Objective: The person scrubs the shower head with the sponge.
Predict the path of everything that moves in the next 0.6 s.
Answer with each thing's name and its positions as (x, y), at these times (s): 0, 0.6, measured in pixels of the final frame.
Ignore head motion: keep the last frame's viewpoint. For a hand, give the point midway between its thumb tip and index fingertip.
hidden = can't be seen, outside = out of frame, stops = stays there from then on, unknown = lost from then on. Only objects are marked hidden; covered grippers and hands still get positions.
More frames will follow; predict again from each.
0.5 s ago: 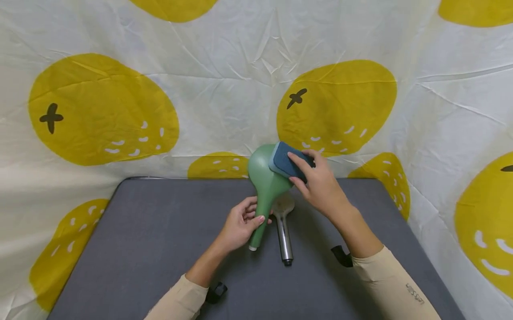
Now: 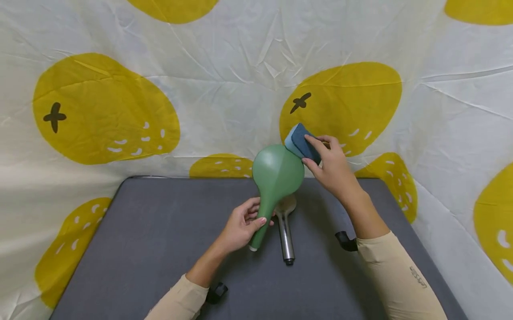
blue sponge: (302, 145) (294, 169)
right hand: (310, 149) (300, 176)

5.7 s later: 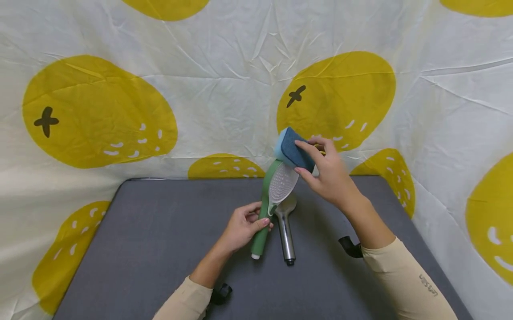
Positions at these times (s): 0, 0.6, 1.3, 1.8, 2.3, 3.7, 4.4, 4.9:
green shower head: (275, 192) (271, 199) (274, 191) (274, 186) (271, 194) (269, 179) (263, 168) (265, 178)
blue sponge: (295, 151) (273, 175) (277, 169) (285, 148) (276, 175) (293, 160) (282, 187) (296, 151)
left hand: (275, 213) (277, 205) (278, 205) (278, 205) (277, 199) (274, 199) stops
right hand: (301, 158) (280, 182) (282, 178) (290, 157) (283, 183) (299, 168) (289, 193) (302, 158)

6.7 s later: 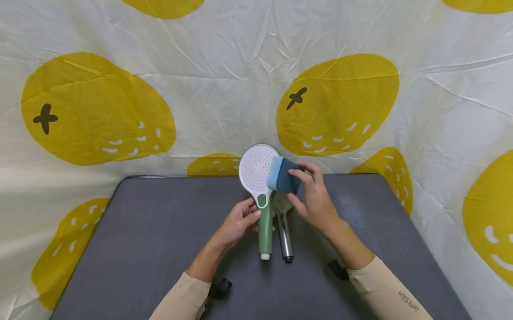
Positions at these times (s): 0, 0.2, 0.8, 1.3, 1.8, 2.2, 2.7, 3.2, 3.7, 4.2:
green shower head: (261, 186) (262, 189) (261, 190) (260, 190) (265, 191) (265, 187) (268, 186) (268, 191) (269, 193) (274, 190)
blue sponge: (284, 176) (288, 167) (286, 178) (291, 171) (294, 164) (301, 171) (305, 171) (302, 170) (305, 169) (312, 164)
left hand: (271, 208) (271, 211) (270, 212) (266, 209) (262, 213) (260, 206) (257, 204) (259, 205) (259, 211) (263, 211)
right hand: (294, 181) (298, 174) (295, 185) (301, 179) (304, 168) (309, 175) (317, 174) (310, 178) (314, 176) (320, 169)

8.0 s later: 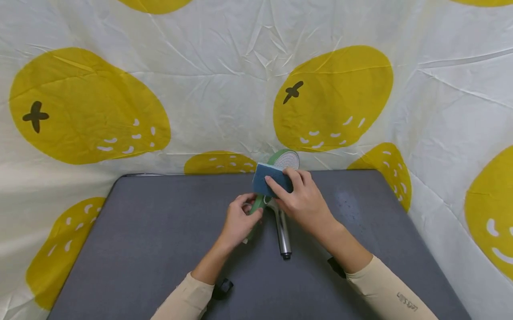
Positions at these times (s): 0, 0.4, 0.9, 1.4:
green shower head: (281, 163) (276, 171) (262, 179) (257, 176)
blue sponge: (272, 181) (270, 193) (285, 185) (301, 183)
left hand: (266, 203) (263, 203) (260, 193) (256, 191)
right hand: (276, 191) (274, 203) (292, 192) (310, 188)

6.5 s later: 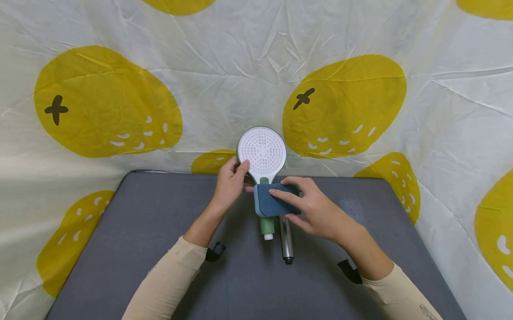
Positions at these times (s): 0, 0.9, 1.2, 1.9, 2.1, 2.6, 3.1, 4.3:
green shower head: (263, 169) (260, 171) (258, 171) (253, 169) (253, 170) (249, 166) (239, 164) (241, 164)
blue sponge: (277, 200) (270, 198) (268, 200) (272, 220) (272, 204) (269, 189) (264, 222) (262, 194)
left hand: (256, 159) (254, 165) (251, 164) (245, 160) (245, 161) (240, 163) (229, 158) (232, 158)
right hand: (283, 207) (278, 203) (276, 204) (282, 224) (280, 210) (275, 194) (274, 225) (272, 198)

